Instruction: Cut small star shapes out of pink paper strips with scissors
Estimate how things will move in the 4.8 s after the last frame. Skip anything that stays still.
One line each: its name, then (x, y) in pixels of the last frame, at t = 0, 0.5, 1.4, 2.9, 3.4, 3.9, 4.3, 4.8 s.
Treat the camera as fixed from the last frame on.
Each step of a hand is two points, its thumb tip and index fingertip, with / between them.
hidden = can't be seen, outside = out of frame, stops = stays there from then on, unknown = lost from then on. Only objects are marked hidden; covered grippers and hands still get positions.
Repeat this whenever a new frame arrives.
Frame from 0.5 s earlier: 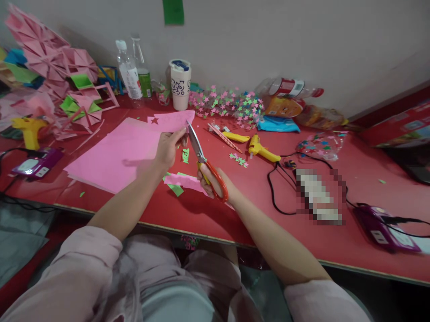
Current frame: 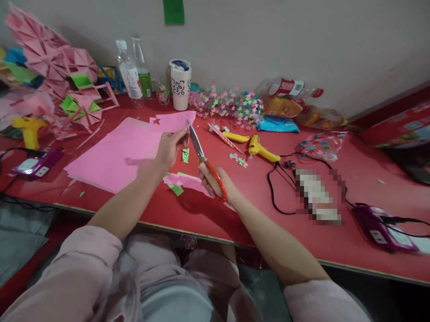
pink paper strip with star cutouts: (173, 121) (172, 119) (183, 101) (191, 110) (191, 110) (190, 110) (193, 110) (182, 107)
left hand: (188, 125)/(185, 141) (184, 128)/(183, 139) (179, 121)/(178, 129) (178, 127)/(177, 133) (178, 126)/(177, 133) (178, 125)/(177, 133) (174, 124)/(176, 130) (180, 125)/(180, 133)

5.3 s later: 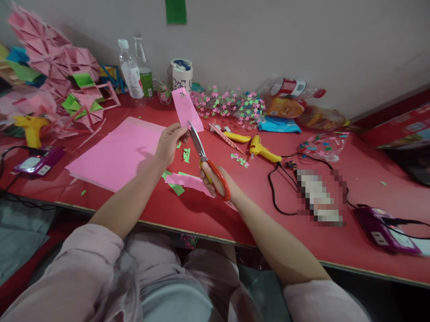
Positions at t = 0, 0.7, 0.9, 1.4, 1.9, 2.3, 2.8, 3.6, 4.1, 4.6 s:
pink paper strip with star cutouts: (187, 109) (186, 108) (186, 108) (195, 107) (192, 109) (196, 116) (197, 119) (201, 114) (199, 131) (200, 133)
left hand: (186, 127)/(186, 135) (185, 128)/(184, 136) (184, 127)/(184, 135) (177, 121)/(177, 129) (177, 121)/(178, 127) (179, 120)/(177, 128) (180, 121)/(178, 130) (187, 126)/(188, 133) (182, 123)/(181, 129) (182, 125)/(181, 131)

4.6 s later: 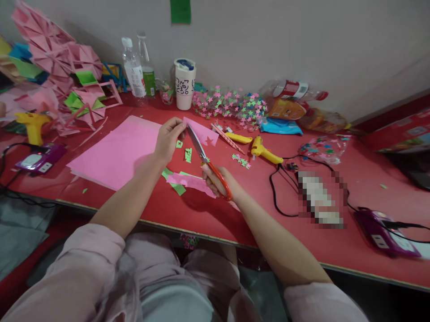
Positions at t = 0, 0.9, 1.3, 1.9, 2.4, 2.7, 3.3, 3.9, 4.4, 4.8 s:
pink paper strip with star cutouts: (202, 133) (201, 134) (200, 133) (206, 115) (206, 114) (205, 114) (207, 117) (197, 135) (194, 136) (193, 136)

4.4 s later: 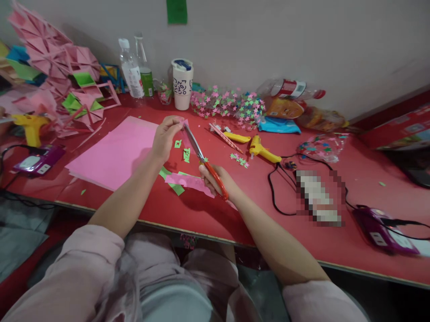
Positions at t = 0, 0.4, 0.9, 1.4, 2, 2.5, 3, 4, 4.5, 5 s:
red-handled scissors: (204, 161) (205, 163) (205, 162) (206, 162) (206, 162) (206, 161) (206, 162) (206, 161) (205, 161) (226, 149)
pink paper strip with star cutouts: (191, 136) (191, 136) (190, 134) (191, 136) (191, 136) (201, 133) (202, 138) (202, 138) stops
left hand: (180, 125)/(181, 126) (179, 125)/(180, 127) (179, 126)/(179, 128) (178, 127)/(178, 129) (178, 126)/(179, 128) (182, 127)/(182, 130) (183, 129)/(182, 133) (183, 131)/(182, 135) (183, 131)/(183, 135) (190, 135)/(189, 139)
right hand: (197, 163)/(206, 176) (195, 164)/(205, 176) (196, 164)/(205, 175) (196, 163)/(208, 175) (195, 164)/(209, 175) (199, 162)/(204, 177) (199, 164)/(205, 177) (198, 163)/(205, 177) (196, 163)/(207, 176) (210, 153)/(219, 163)

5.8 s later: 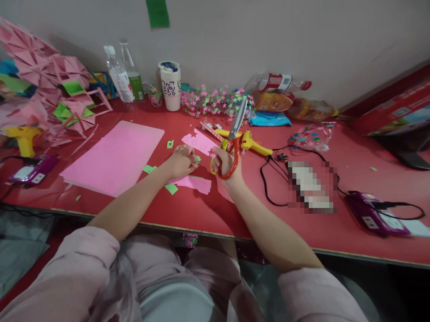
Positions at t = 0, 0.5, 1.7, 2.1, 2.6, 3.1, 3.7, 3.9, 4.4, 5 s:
red-handled scissors: (232, 140) (225, 142) (198, 157) stops
pink paper strip with star cutouts: (200, 141) (194, 145) (168, 120) stops
left hand: (195, 165)/(193, 165) (194, 149)/(192, 156) (169, 124)/(175, 129) (170, 124)/(175, 128) (170, 124)/(174, 128) (169, 126)/(171, 131) (169, 126)/(170, 131) (171, 126)/(170, 132) (170, 127)/(170, 132) (165, 120)/(166, 128)
right hand: (212, 147)/(220, 155) (207, 150)/(215, 159) (189, 161)/(200, 171) stops

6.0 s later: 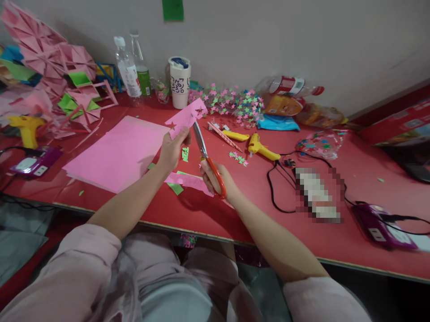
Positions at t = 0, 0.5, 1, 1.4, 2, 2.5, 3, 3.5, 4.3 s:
pink paper strip with star cutouts: (186, 117) (188, 118) (185, 117) (178, 113) (176, 111) (177, 110) stops
left hand: (189, 125)/(186, 137) (190, 128)/(188, 138) (183, 124)/(181, 132) (179, 119)/(177, 128) (178, 119)/(177, 126) (177, 123)/(178, 128) stops

